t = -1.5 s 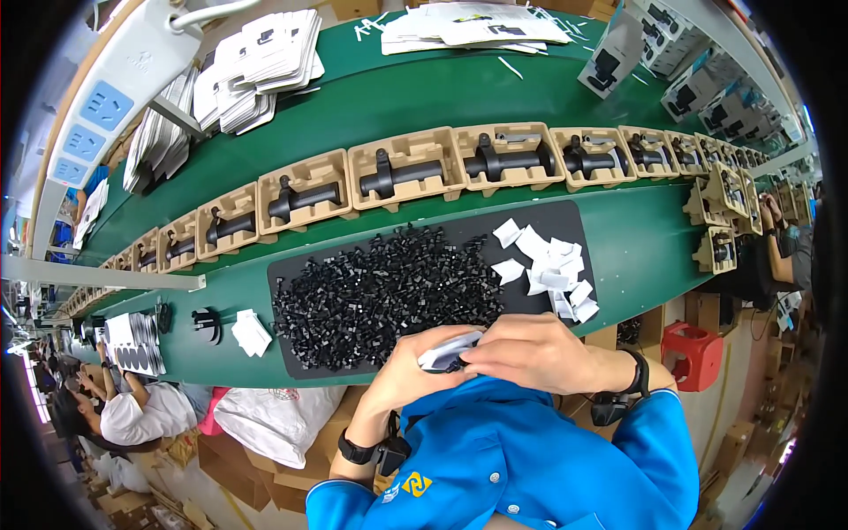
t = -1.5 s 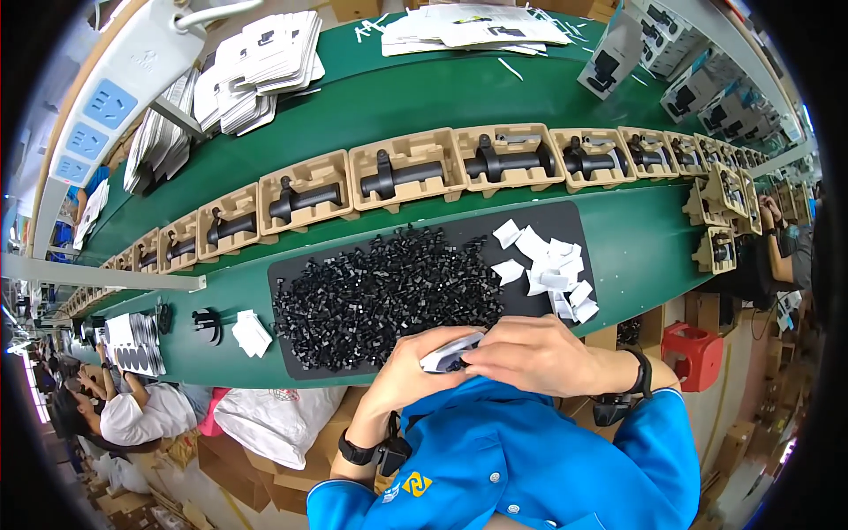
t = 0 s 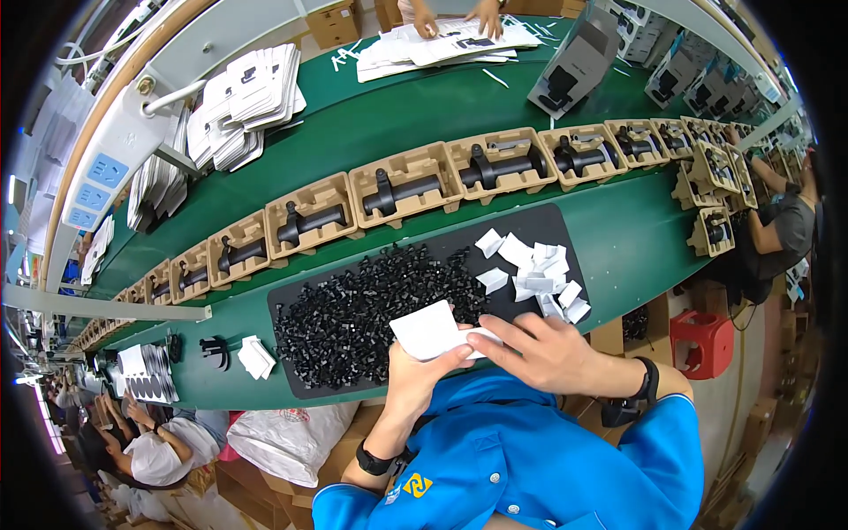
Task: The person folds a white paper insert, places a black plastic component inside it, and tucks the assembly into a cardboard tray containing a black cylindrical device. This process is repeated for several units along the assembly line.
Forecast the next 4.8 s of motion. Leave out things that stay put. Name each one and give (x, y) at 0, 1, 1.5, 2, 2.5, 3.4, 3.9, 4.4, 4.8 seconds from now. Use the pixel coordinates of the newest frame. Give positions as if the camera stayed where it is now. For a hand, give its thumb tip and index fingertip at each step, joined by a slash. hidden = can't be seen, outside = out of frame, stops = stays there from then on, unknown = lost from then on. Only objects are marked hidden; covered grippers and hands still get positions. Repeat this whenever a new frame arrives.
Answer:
stack of white paper sleeves: (424, 329) (354, 344) (282, 420) (224, 347) (189, 350) (305, 309) (269, 330) (258, 292) (273, 276)
folded white paper sleeve: (477, 343) (548, 161) (557, 149) hidden hidden hidden hidden hidden hidden
black disc with arm: (220, 354) (220, 354) (220, 354) (210, 347) (198, 342) (355, 278) (451, 172) stops
black disc with arm: (211, 347) (211, 347) (211, 347) (206, 347) (189, 338) (322, 276) (304, 303) (306, 281) (314, 236)
left hand: (461, 347)/(453, 313) (370, 339)/(362, 325) (274, 412)/(272, 402) (229, 348)/(223, 343) (185, 344)/(184, 339) (308, 302)/(308, 282) (272, 319)/(272, 305) (253, 280)/(256, 268) (267, 267)/(276, 254)
right hand: (508, 354)/(481, 339) (548, 168)/(558, 172) (550, 157)/(556, 160) (556, 227)/(561, 211) (388, 323)/(386, 310) (372, 303)/(380, 277) (456, 161)/(464, 146) (411, 217)/(419, 194) (331, 253)/(327, 227)

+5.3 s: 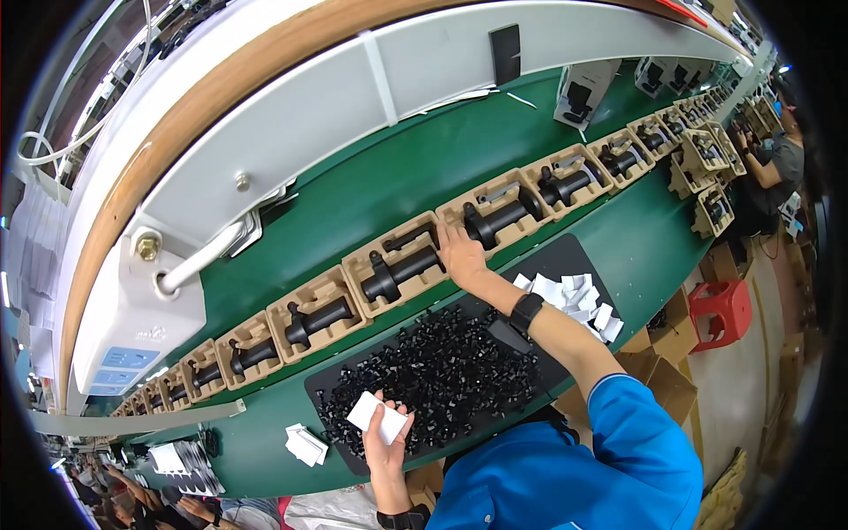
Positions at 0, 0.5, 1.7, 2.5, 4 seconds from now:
stack of white paper sleeves: (376, 417) (369, 422) (480, 299) (438, 326) (352, 455)
folded white paper sleeve: (522, 284) (522, 284) (565, 171) (528, 189) (532, 198)
folded white paper sleeve: (555, 311) (555, 311) (504, 294) (471, 313) (448, 231)
left hand: (380, 407)/(378, 393) (373, 420)/(377, 397) (499, 309)/(488, 293) (460, 319)/(449, 311) (357, 447)/(352, 434)
right hand: (447, 250)/(444, 220) (481, 266)/(477, 251) (561, 180)/(564, 178) (520, 206)/(520, 202) (441, 251)/(445, 245)

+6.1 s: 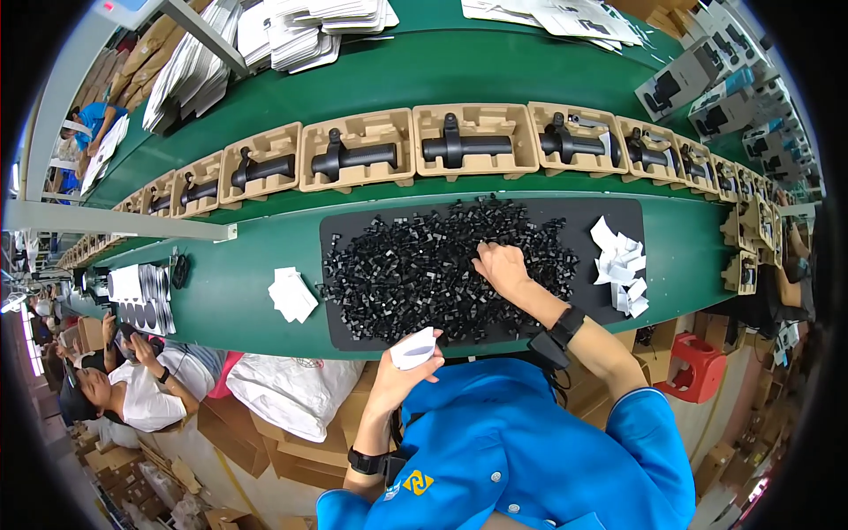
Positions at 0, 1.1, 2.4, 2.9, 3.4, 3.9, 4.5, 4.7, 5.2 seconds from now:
stack of white paper sleeves: (412, 350) (422, 387) (418, 342) (470, 348) (253, 300) (214, 273) (331, 267) (384, 279) (354, 305)
folded white paper sleeve: (419, 346) (449, 375) (464, 367) (494, 370) (584, 245) (539, 223) stops
black disc with arm: hidden (223, 300) (223, 300) (223, 300) (223, 300) (211, 283) (372, 222) (515, 157) (524, 132)
left hand: (442, 362)/(438, 335) (445, 411)/(465, 356) (450, 369)/(448, 333) (495, 359)/(494, 340) (264, 297)/(265, 294) (219, 273)/(216, 269) (340, 264)/(348, 242) (397, 282)/(409, 265) (364, 304)/(366, 286)
right hand: (478, 263)/(488, 255) (462, 405)/(447, 391) (499, 377)/(476, 355) (513, 369)/(512, 363) (580, 243)/(581, 247) (519, 241)/(519, 220) (408, 255)/(416, 216) (519, 173)/(539, 153) (529, 145)/(534, 124)

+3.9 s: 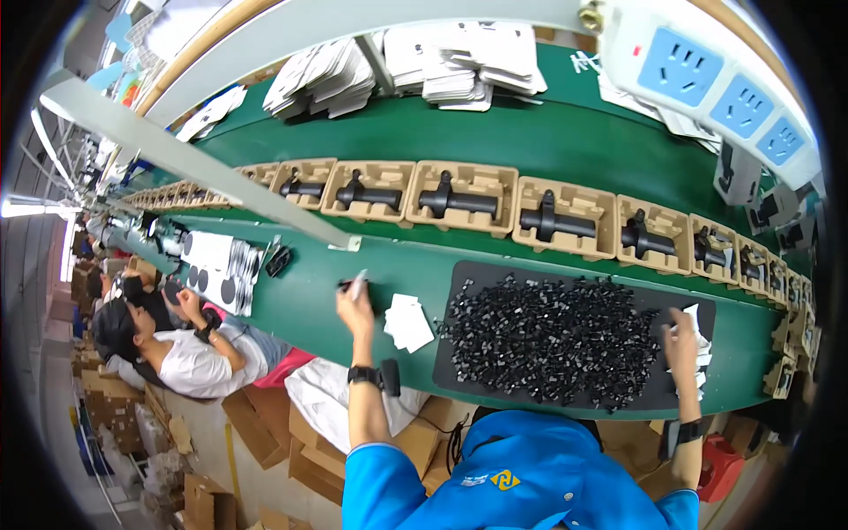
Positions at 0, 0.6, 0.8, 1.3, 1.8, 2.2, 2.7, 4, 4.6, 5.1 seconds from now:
stack of white paper sleeves: (358, 284) (577, 328) (604, 346) (561, 363) (580, 345) (589, 361) (576, 402) (514, 382) (527, 393) (514, 406)
black disc with arm: (360, 294) (642, 302) (702, 269) (683, 239) (686, 250) stops
folded white paper sleeve: hidden hidden hidden hidden hidden hidden (580, 400) (520, 379) (534, 391) (531, 406)
left hand: (365, 285)/(360, 279) (591, 328)/(589, 308) (618, 351)/(618, 337) (574, 364)/(568, 347) (593, 349)/(585, 324) (594, 363)/(592, 337) (575, 414)/(582, 406) (531, 404)/(537, 376) (537, 416)/(550, 382) (517, 429)/(549, 401)
right hand: (669, 331)/(674, 313) (612, 328)/(634, 299) (689, 278)/(704, 265) (677, 248)/(684, 231) (627, 328)/(642, 288) (603, 382)/(624, 343) (598, 416)/(597, 406) (579, 341)/(592, 333) (578, 395)/(578, 386) (540, 434)/(528, 413)

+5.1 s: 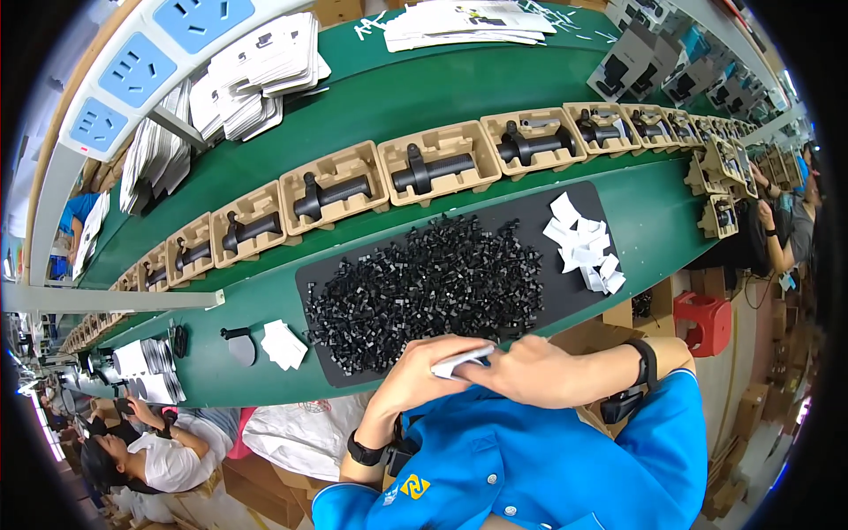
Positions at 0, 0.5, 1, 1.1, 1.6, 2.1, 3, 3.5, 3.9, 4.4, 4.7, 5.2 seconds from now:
stack of white paper sleeves: (453, 366) (403, 344) (424, 316) (419, 318) (416, 316) (350, 332) (315, 348) (215, 395) (214, 333) (188, 344) (180, 346) (219, 349)
folded white paper sleeve: (470, 356) (453, 335) (465, 341) (461, 343) (458, 337) (472, 156) (555, 132) hidden hidden hidden hidden (565, 144)
black disc with arm: (241, 348) (241, 348) (241, 348) (241, 348) (241, 348) (241, 348) (241, 348) (241, 348) (220, 339) (195, 343) (188, 345) (259, 332)
black disc with arm: hidden (206, 348) (206, 348) (206, 348) (206, 348) (206, 348) (206, 348) (206, 348) (206, 348) (207, 350) (200, 351) (287, 319)
left hand: (470, 385)/(486, 344) (447, 351)/(433, 318) (436, 331)/(443, 300) (440, 331)/(443, 300) (449, 332)/(442, 303) (359, 326)/(356, 311) (321, 339)/(318, 328) (223, 377)/(217, 382) (221, 329)/(220, 334) (193, 335)/(188, 337) (185, 334)/(188, 339) (242, 341)/(237, 320)
right hand: (496, 379)/(472, 365) (471, 356)/(461, 320) (497, 334)/(473, 328) (495, 338)/(470, 331) (466, 339)/(472, 331) (478, 158)/(488, 162) (564, 144)/(566, 145) (576, 147)/(579, 142) (558, 217)/(561, 208) (544, 271)/(550, 270) (473, 301)/(480, 296) (297, 351)/(293, 283)

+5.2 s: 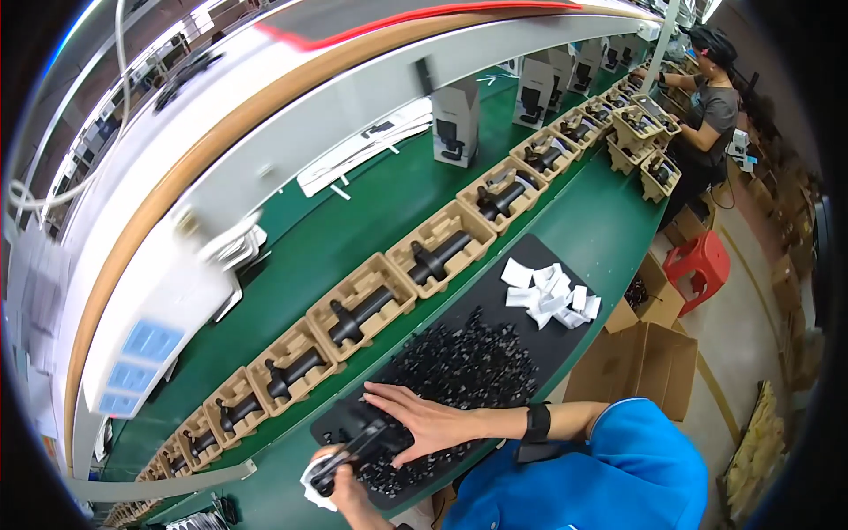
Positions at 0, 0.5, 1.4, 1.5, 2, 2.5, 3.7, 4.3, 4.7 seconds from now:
stack of white paper sleeves: (319, 482) (416, 352) (361, 376) (365, 376) (373, 364) (382, 352) (368, 487) (407, 406) (464, 331)
folded white paper sleeve: (517, 273) (517, 273) (517, 273) (517, 273) (517, 273) (517, 273) (517, 273) (517, 273) (482, 319)
black disc with arm: (352, 453) (461, 316) (414, 354) (413, 350) (421, 342) (429, 335) (400, 276) stops
black disc with arm: (375, 432) (491, 239) (476, 224) stops
left hand: (342, 465)/(327, 450) (441, 339)/(422, 334) (377, 361)/(364, 360) (382, 360)/(370, 361) (391, 383)/(384, 391) (398, 337)/(391, 342) (362, 478)/(352, 470) (426, 401)/(414, 391) (485, 335)/(484, 321)
right hand: (399, 455)/(372, 393) (498, 256)/(501, 230) (490, 230)/(488, 222) (518, 191)/(516, 188) (563, 155)/(564, 156) (559, 149)/(559, 149) (401, 268)/(392, 247) (450, 292)/(445, 290) (491, 315)/(472, 310)

